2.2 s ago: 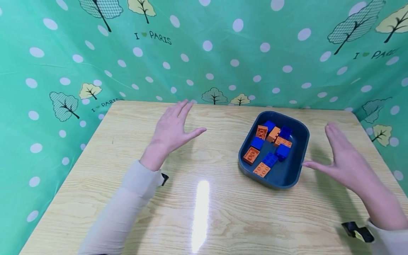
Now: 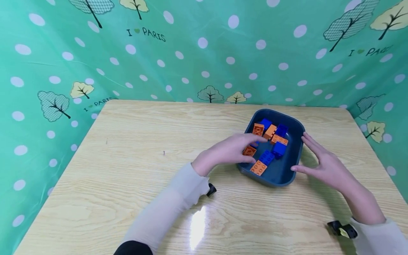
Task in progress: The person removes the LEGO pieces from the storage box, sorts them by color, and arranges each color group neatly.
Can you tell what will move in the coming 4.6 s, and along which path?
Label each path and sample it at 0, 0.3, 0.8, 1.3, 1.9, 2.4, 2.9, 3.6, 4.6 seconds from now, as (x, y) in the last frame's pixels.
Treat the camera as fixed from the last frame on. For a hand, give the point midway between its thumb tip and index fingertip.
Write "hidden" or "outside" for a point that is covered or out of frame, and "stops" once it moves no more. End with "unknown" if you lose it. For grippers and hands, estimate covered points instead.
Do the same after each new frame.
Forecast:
orange LEGO brick: (259, 168) (259, 168) (266, 172) (270, 174) (273, 174) (279, 172) (281, 162) (256, 134) (225, 123)
left hand: (261, 152) (260, 163) (261, 167) (266, 171) (269, 173) (276, 169) (277, 159) (251, 133) (220, 121)

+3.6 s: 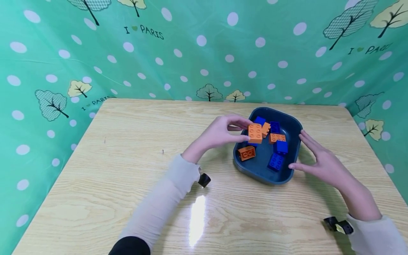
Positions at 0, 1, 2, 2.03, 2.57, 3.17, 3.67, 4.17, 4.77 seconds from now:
orange LEGO brick: (255, 133) (224, 122) (216, 127) stops
left hand: (250, 131) (219, 120) (211, 124) (211, 124) (211, 126) (212, 124) (215, 121) (224, 122) (246, 132)

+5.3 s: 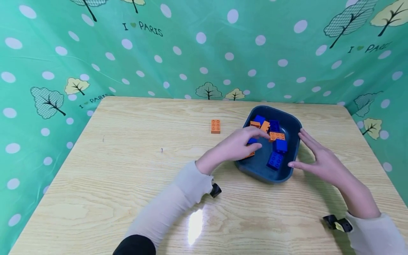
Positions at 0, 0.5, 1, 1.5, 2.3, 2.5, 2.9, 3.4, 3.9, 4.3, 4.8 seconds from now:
orange LEGO brick: (251, 154) (255, 163) (260, 166) (268, 170) (266, 169) (264, 169) (266, 169) (270, 169) (266, 157) (253, 139) (229, 122)
left hand: (265, 143) (263, 149) (258, 164) (268, 170) (266, 168) (263, 170) (261, 169) (266, 168) (263, 156) (248, 139) (222, 122)

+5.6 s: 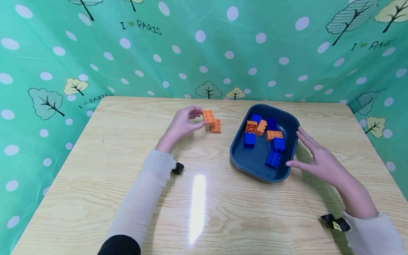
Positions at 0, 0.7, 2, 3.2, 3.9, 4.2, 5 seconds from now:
orange LEGO brick: (208, 118) (206, 125) stops
left hand: (202, 117) (199, 123) (201, 122) (222, 113) (256, 114) (268, 115) (265, 128)

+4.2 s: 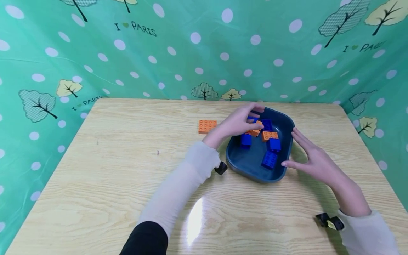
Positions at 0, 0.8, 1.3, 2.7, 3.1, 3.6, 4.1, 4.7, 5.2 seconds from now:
orange LEGO brick: (256, 130) hidden hidden (268, 127) (267, 119) (242, 105) (213, 104) (194, 115) (192, 124)
left hand: (263, 116) (261, 128) (259, 129) (268, 124) (265, 116) (238, 103) (208, 102) (188, 113) (187, 121)

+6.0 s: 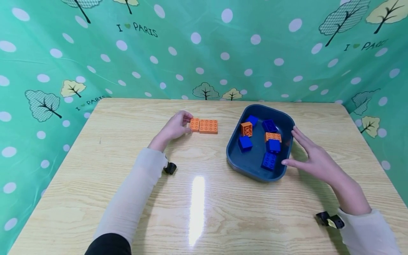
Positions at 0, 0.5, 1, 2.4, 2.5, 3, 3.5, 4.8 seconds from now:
left hand: (189, 124) (190, 124) (190, 120) (227, 113) (232, 115) (255, 123) (268, 129) (273, 143)

